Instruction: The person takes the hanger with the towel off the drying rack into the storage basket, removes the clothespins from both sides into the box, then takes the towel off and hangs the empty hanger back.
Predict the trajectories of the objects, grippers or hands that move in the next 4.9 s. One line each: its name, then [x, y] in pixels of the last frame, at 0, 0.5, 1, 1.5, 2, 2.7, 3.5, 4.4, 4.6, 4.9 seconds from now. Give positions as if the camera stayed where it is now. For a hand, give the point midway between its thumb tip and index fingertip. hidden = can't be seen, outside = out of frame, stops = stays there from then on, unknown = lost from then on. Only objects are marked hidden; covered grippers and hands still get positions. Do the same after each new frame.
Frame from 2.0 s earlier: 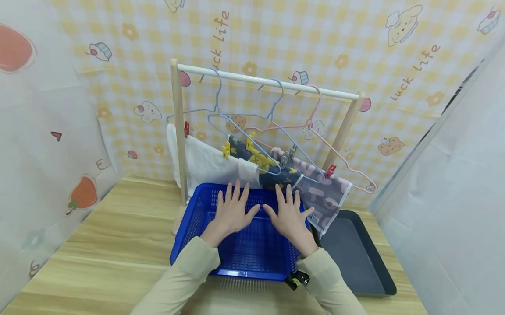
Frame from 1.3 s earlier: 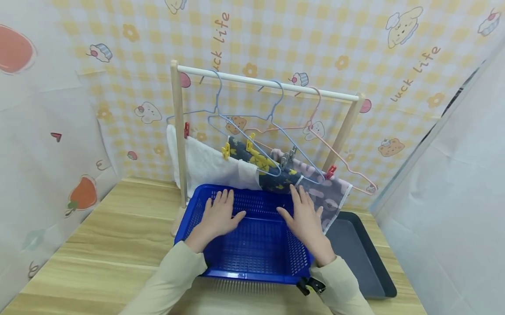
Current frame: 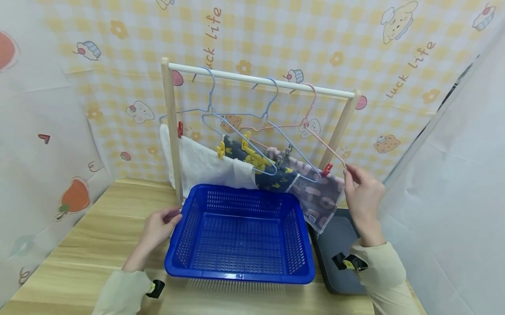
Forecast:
pink wire hanger: [310, 137] [310, 137] [311, 137] [327, 127] [363, 140] [406, 155] [350, 147] [264, 173] [262, 183] [256, 192]
gray towel with pink letters: [316, 193] [316, 193] [317, 192] [326, 187] [352, 201] [381, 220] [331, 218] [268, 227] [263, 232] [263, 239]
red clothespin: [327, 170] [327, 170] [328, 168] [352, 163] [391, 185] [439, 211] [387, 199] [310, 208] [303, 215] [298, 223]
gray clothespin: [288, 151] [287, 152] [289, 152] [310, 142] [344, 156] [378, 172] [325, 169] [260, 192] [255, 201] [250, 213]
left hand: [174, 213] [176, 215] [177, 215] [177, 215] [177, 215] [177, 214] [177, 215] [173, 207] [171, 196] [173, 195]
right hand: [346, 166] [340, 150] [332, 150] [359, 142] [402, 162] [455, 186] [400, 171] [313, 187] [306, 194] [299, 205]

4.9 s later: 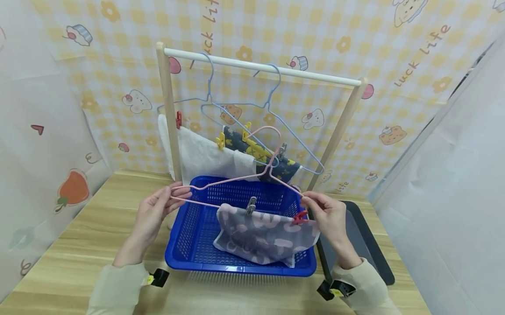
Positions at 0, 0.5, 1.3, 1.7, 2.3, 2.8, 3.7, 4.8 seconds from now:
pink wire hanger: [257, 185] [256, 205] [252, 220] [251, 213] stops
gray towel with pink letters: [264, 234] [266, 244] stops
red clothespin: [300, 217] [297, 235] [296, 247] [295, 235] [292, 235] [292, 235] [328, 217] [327, 217]
gray clothespin: [251, 206] [247, 229] [245, 246] [246, 233] stops
left hand: [172, 188] [174, 217] [175, 233] [180, 224] stops
right hand: [301, 198] [292, 215] [286, 230] [289, 217] [289, 224] [290, 224] [324, 205] [323, 217]

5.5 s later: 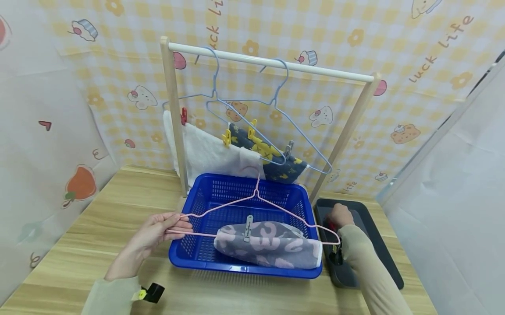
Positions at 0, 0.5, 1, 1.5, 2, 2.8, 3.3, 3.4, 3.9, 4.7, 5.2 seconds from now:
gray clothespin: [249, 227] [249, 228] [249, 228] [249, 228] [249, 228] [249, 228] [248, 232] [248, 233] [250, 227] [304, 222] [325, 220]
right hand: [327, 222] [326, 222] [333, 203] [328, 199] [290, 207] [254, 215] [244, 222] [244, 223] [248, 217] [303, 213] [323, 208]

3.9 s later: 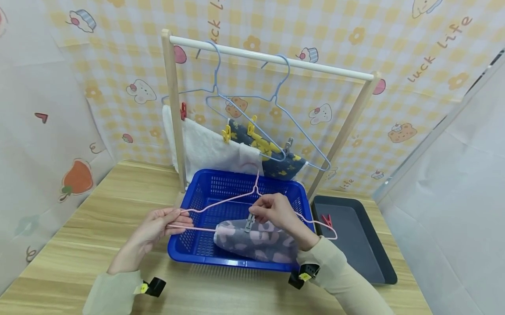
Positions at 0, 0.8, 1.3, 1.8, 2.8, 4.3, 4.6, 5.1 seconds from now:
pink wire hanger: [253, 205] [253, 205] [253, 205] [253, 205] [254, 206] [252, 195] [252, 195] [249, 190]
gray clothespin: [250, 222] [303, 217] [323, 215] [338, 220] [338, 225] stops
left hand: [181, 214] [181, 214] [182, 212] [182, 213] [182, 213] [184, 207] [182, 207] [175, 203]
right hand: [247, 212] [301, 209] [321, 205] [335, 212] [335, 224] [316, 231] [307, 229] [296, 242]

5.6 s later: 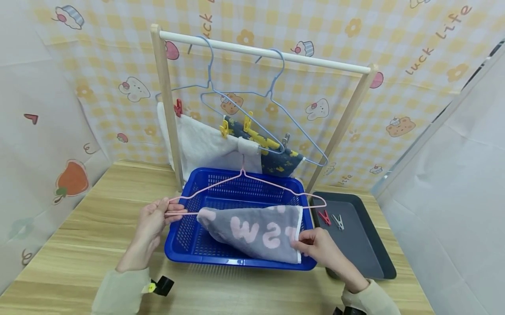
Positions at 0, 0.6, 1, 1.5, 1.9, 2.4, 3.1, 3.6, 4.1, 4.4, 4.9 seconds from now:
right hand: [291, 247] [291, 233] [289, 249] [294, 218] [287, 244] [293, 219] [289, 250] [293, 217] [286, 248] [286, 245] [301, 213]

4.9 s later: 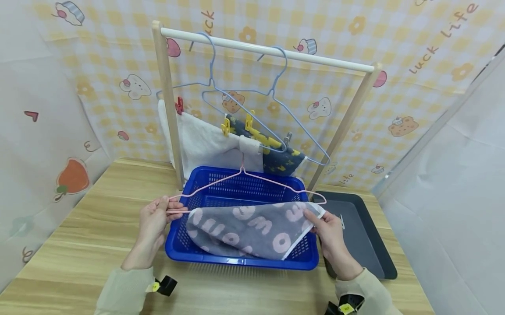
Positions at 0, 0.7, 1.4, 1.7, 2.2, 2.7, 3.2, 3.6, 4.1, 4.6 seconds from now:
pink wire hanger: [243, 184] [243, 183] [245, 184] [245, 184] [244, 186] [249, 202] [258, 208] [265, 209] [289, 209] [323, 217]
gray towel with pink letters: [252, 229] [244, 229] [239, 229] [237, 233] [238, 239] stops
left hand: [168, 198] [170, 197] [170, 197] [169, 197] [169, 200] [172, 206] [180, 206] [188, 210] [172, 199] [171, 202]
right hand: [303, 213] [285, 243] [279, 247] [278, 244] [289, 218] [306, 215] [308, 233] [317, 235] [345, 242] [383, 256]

